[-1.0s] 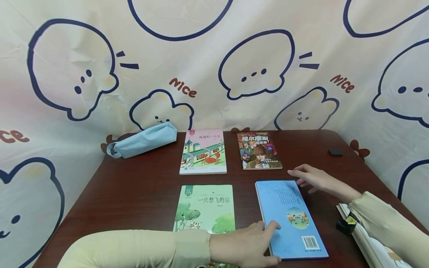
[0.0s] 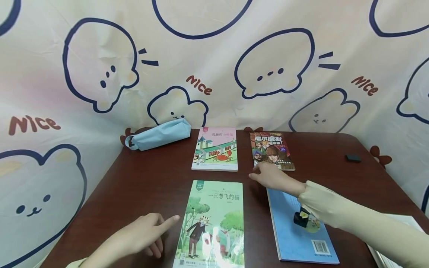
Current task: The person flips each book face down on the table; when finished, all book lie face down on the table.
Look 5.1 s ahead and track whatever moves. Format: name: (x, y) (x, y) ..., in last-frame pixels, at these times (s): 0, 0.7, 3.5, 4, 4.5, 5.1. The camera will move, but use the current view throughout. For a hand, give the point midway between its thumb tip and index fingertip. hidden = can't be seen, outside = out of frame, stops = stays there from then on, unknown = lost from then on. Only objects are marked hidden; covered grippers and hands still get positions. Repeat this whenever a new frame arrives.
light green paperback book: (214, 220) (214, 220) (215, 218) (216, 217) (214, 216) (215, 210)
left hand: (170, 225) (171, 246) unknown
right hand: (247, 172) (238, 179) (231, 181) (228, 187) (229, 182) (234, 176)

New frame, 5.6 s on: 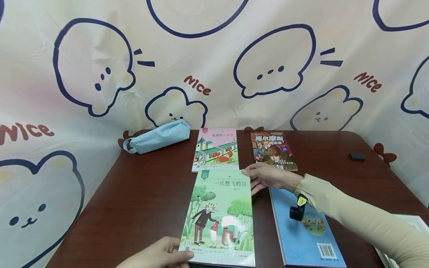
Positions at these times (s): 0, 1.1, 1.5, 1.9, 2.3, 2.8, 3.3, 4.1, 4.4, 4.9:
light green paperback book: (221, 211) (216, 207) (216, 207) (216, 208) (215, 207) (216, 205) (214, 203) (212, 201) (211, 200) (212, 196)
left hand: (191, 255) (187, 251) (186, 251) (187, 249) (186, 248) (187, 244) (184, 240) (183, 237) (182, 234) (183, 232)

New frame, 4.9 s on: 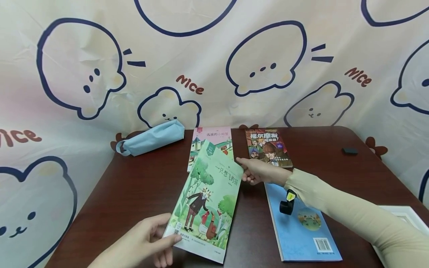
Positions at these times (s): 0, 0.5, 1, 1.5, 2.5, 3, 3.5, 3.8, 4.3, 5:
light green paperback book: (208, 197) (208, 196) (207, 195) (207, 194) (207, 194) (209, 194) (211, 194) (211, 195) (212, 201) (217, 203)
left hand: (179, 235) (179, 234) (178, 233) (177, 234) (173, 237) (171, 239) (171, 237) (172, 242) (175, 249) (180, 251)
right hand: (232, 164) (230, 166) (232, 164) (230, 164) (230, 166) (230, 167) (230, 167) (230, 167) (226, 171) (226, 171)

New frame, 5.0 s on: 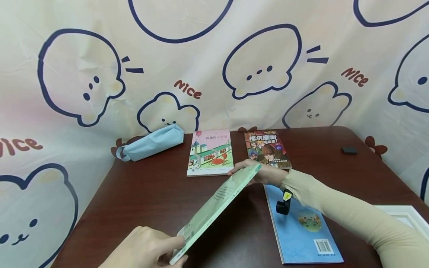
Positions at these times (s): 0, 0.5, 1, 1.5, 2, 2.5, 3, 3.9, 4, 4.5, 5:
left hand: (179, 256) (178, 255) (179, 254) (182, 247) (189, 246) (189, 250) (188, 253) stops

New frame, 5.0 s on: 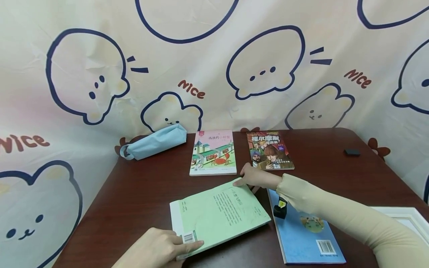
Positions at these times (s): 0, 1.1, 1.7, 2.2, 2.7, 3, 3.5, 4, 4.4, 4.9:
left hand: (190, 253) (203, 257) (200, 259) (192, 206) (187, 192) (188, 195) (189, 197) (186, 203) (186, 206) (186, 220)
right hand: (233, 180) (235, 180) (235, 180) (241, 183) (257, 228) (258, 231) (263, 236) (257, 220) (255, 202) (253, 203)

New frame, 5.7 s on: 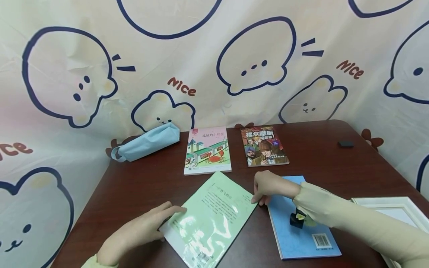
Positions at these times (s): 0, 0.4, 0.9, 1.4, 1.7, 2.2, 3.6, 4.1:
left hand: (172, 223) (173, 229) (174, 234) (174, 238) (176, 244) (187, 254) (193, 255) (194, 258)
right hand: (250, 201) (247, 198) (244, 194) (241, 191) (238, 189) (234, 187) (231, 184) (230, 184)

